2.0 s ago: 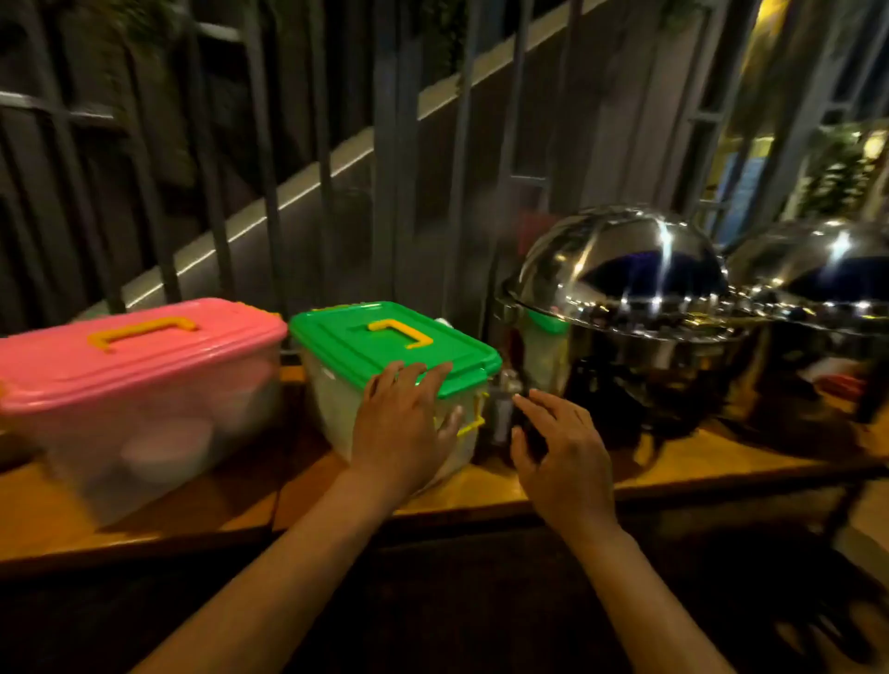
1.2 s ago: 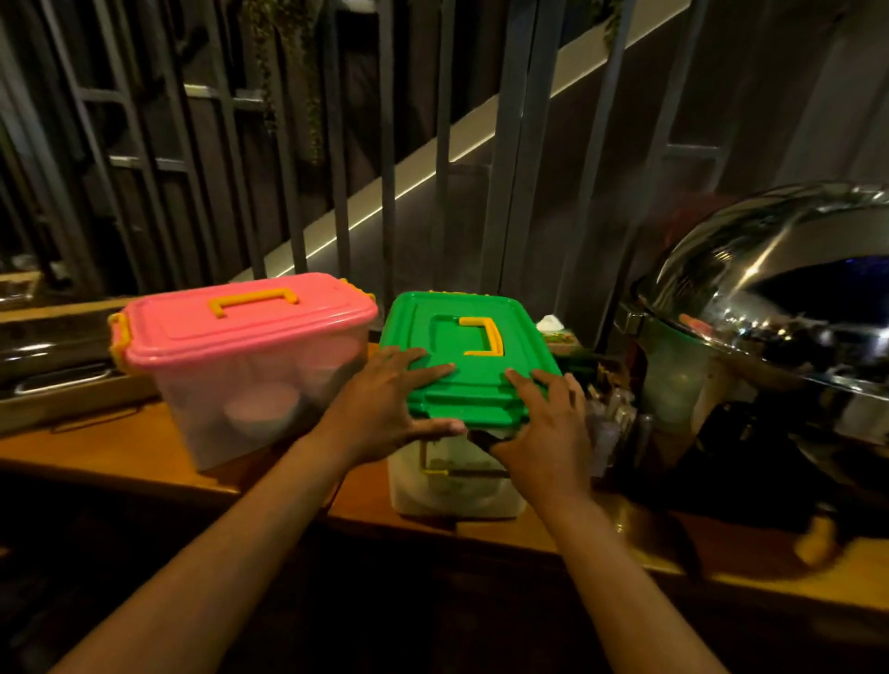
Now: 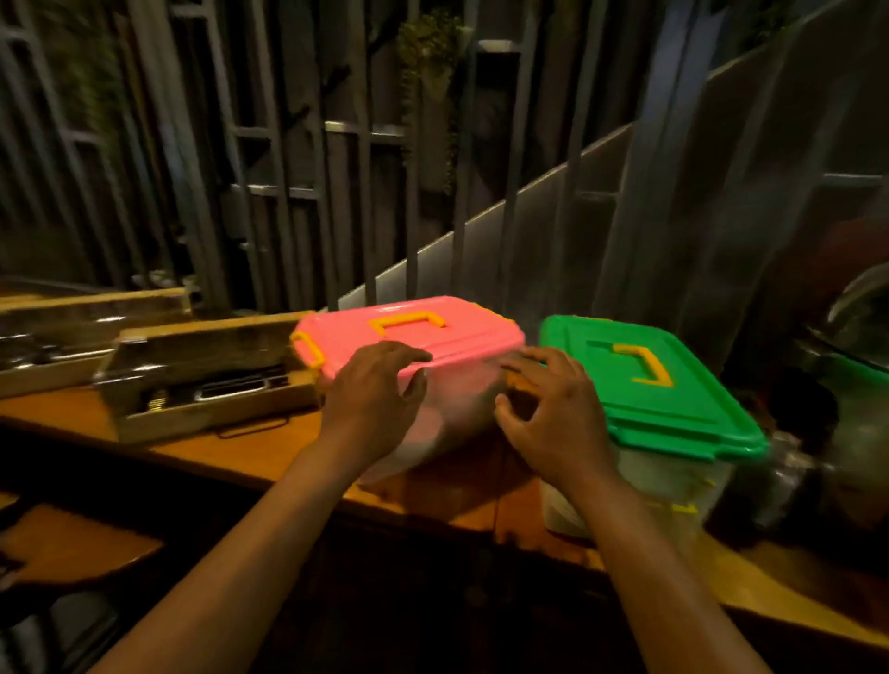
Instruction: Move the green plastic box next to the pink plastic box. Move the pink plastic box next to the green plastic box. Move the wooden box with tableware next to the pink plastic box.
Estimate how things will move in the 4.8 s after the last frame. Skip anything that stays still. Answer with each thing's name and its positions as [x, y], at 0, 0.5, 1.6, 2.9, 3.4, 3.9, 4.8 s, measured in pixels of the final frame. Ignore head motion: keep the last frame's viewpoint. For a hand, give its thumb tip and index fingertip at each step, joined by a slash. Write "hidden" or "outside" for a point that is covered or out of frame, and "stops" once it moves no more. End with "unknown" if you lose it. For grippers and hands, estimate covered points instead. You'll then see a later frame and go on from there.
plastic box with pink lid: [414, 375] [423, 375] [467, 398] [518, 402] stops
wooden box with black chopsticks: [208, 375] [208, 375] [208, 375] [208, 375] [240, 368] [253, 386] [345, 398]
left hand: [418, 374]/[425, 357] [309, 338]/[318, 321] [446, 391]/[408, 350] [112, 367]/[119, 341] [108, 345]/[124, 330] [156, 341]/[166, 337] [252, 375]/[253, 366]
right hand: [499, 402]/[499, 365] [315, 377]/[342, 343] [467, 414]/[509, 377] [136, 362]/[162, 332] [82, 370]/[129, 348] [162, 389]/[184, 356] [288, 393]/[311, 378]

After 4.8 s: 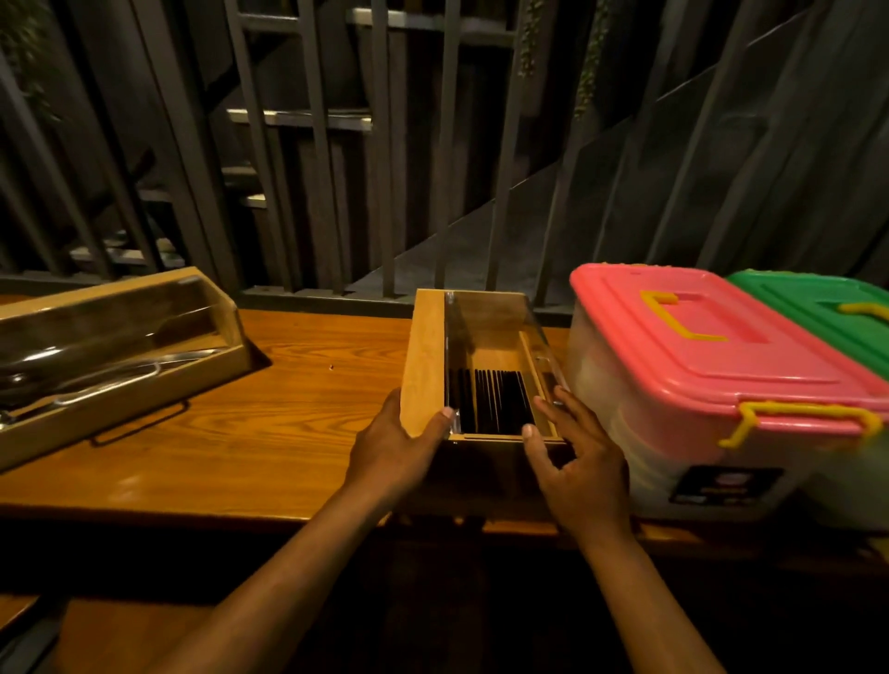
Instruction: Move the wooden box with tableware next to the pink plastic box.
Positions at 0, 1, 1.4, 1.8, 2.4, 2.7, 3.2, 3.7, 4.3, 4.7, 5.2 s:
wooden box with black chopsticks: [482, 396] [541, 390] stops
wooden box with metal spoons: [111, 364] [111, 364] [111, 364] [111, 364] [87, 371] [94, 376] [204, 383] [309, 386] [334, 385] [365, 390] [365, 390]
left hand: [449, 403]/[413, 384] [235, 445]/[221, 394] outside outside outside outside [66, 379]/[71, 356] [220, 381]/[211, 358] [243, 382]/[234, 358] [28, 391]/[26, 349] outside
right hand: [531, 426]/[533, 396] [327, 419]/[345, 375] outside outside outside outside/[28, 363] [90, 440]/[149, 383] [256, 440]/[304, 385] [290, 434]/[336, 383] [106, 399]/[136, 360] outside

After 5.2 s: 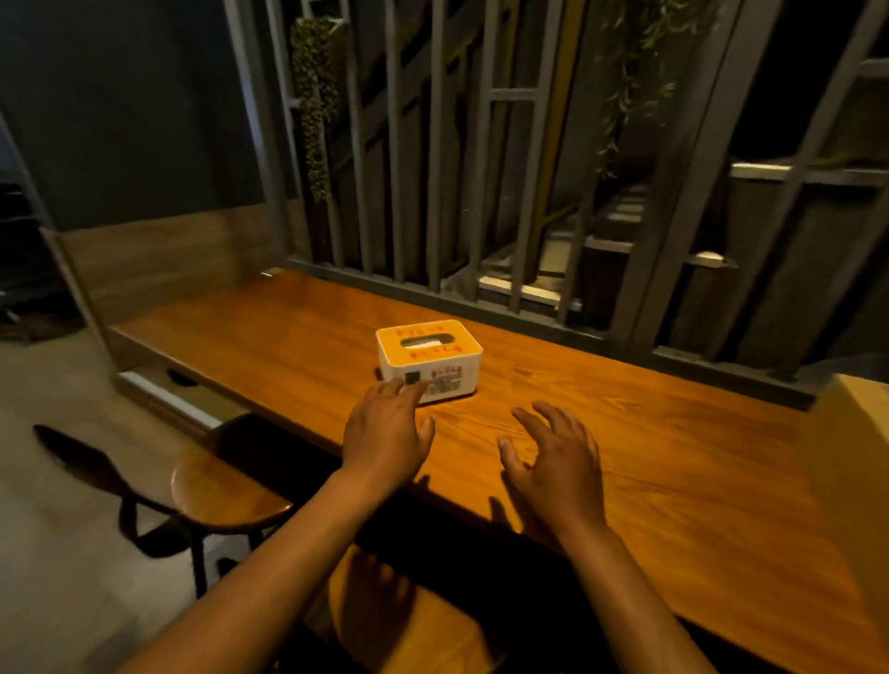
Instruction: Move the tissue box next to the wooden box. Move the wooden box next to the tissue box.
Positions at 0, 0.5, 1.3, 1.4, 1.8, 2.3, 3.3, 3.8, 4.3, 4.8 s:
wooden box with metal spoons: [850, 486] [850, 486] [850, 486] [850, 486] [850, 486] [850, 486] [850, 486] [866, 513] [840, 497] [841, 470]
white tissue box with orange top: [431, 360] [433, 363] [655, 462] [708, 479] [753, 500] [740, 430] [749, 380] [756, 388] stops
left hand: [432, 414]/[424, 377] [419, 375]/[413, 346] [672, 500]/[649, 448] [729, 514]/[698, 465] [732, 520]/[753, 485] [734, 446]/[755, 410] [783, 420]/[793, 382] outside outside outside
right hand: [504, 442]/[514, 410] [470, 419]/[484, 390] [685, 542]/[708, 476] [739, 570]/[756, 498] [787, 550]/[798, 514] [813, 466]/[808, 448] [846, 403]/[847, 373] outside outside outside

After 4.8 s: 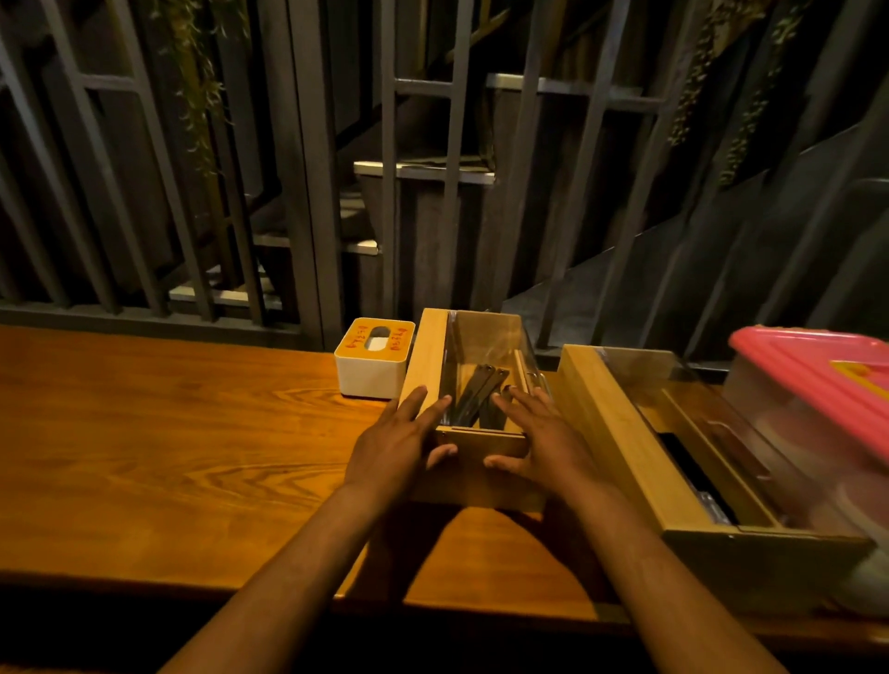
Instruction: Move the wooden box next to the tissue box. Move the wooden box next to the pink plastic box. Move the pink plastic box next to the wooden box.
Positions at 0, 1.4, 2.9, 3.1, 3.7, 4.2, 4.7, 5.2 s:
plastic box with pink lid: [822, 438] [822, 438] [822, 438] [822, 438] [790, 443] [746, 428] [723, 397] [731, 384]
wooden box with black chopsticks: [694, 466] [661, 459] [622, 411] [626, 411] [637, 421] stops
wooden box with metal spoons: [469, 403] [449, 398] stops
left hand: [455, 443]/[446, 390] [759, 553]/[725, 481] [636, 448]/[627, 406] [637, 450]/[629, 405] outside outside outside/[864, 388] outside/[838, 370]
right hand: [488, 457]/[497, 389] [786, 576]/[770, 473] [664, 472]/[665, 405] [677, 477]/[673, 404] outside outside outside/[888, 377] [882, 425]/[874, 359]

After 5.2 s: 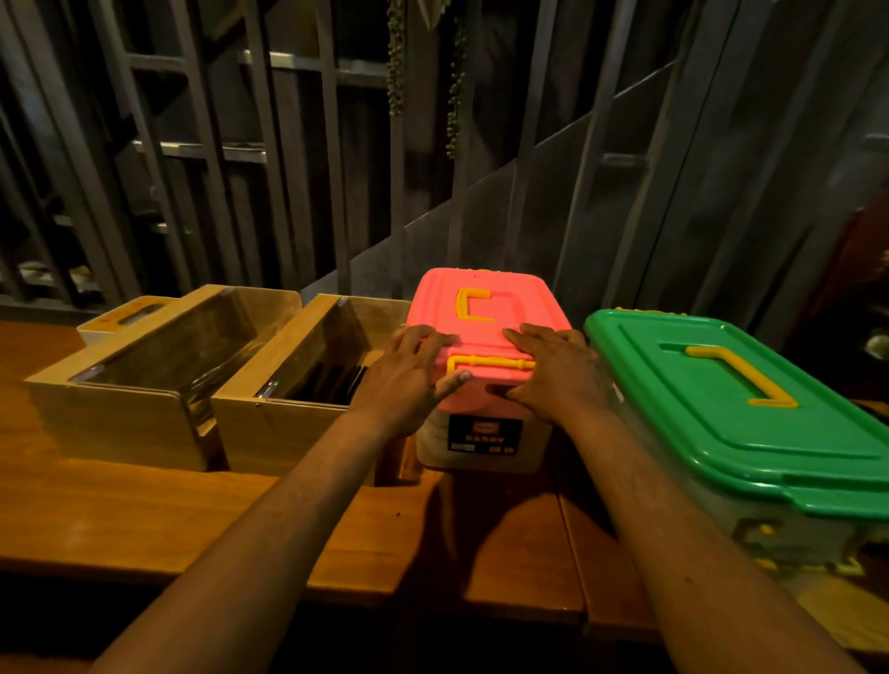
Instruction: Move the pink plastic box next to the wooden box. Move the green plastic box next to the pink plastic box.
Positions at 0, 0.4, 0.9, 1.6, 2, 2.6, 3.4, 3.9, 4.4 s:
plastic box with green lid: [743, 434] [743, 434] [743, 434] [743, 434] [717, 446] [707, 434] [664, 372] [669, 365] [687, 372]
left hand: [466, 370]/[453, 334] [465, 357]/[454, 323] [464, 351]/[452, 320] [591, 437]/[592, 397] [858, 509]/[788, 439] [801, 477]/[742, 423] [698, 385]/[657, 346] [687, 373]/[649, 339] [703, 409]/[681, 356]
right hand: [492, 389]/[509, 325] [488, 377]/[506, 317] [489, 370]/[505, 313] [635, 414]/[647, 361] [877, 503]/[842, 437] [853, 510]/[806, 415] [726, 401]/[711, 346] [709, 388]/[703, 336] [744, 415]/[747, 362]

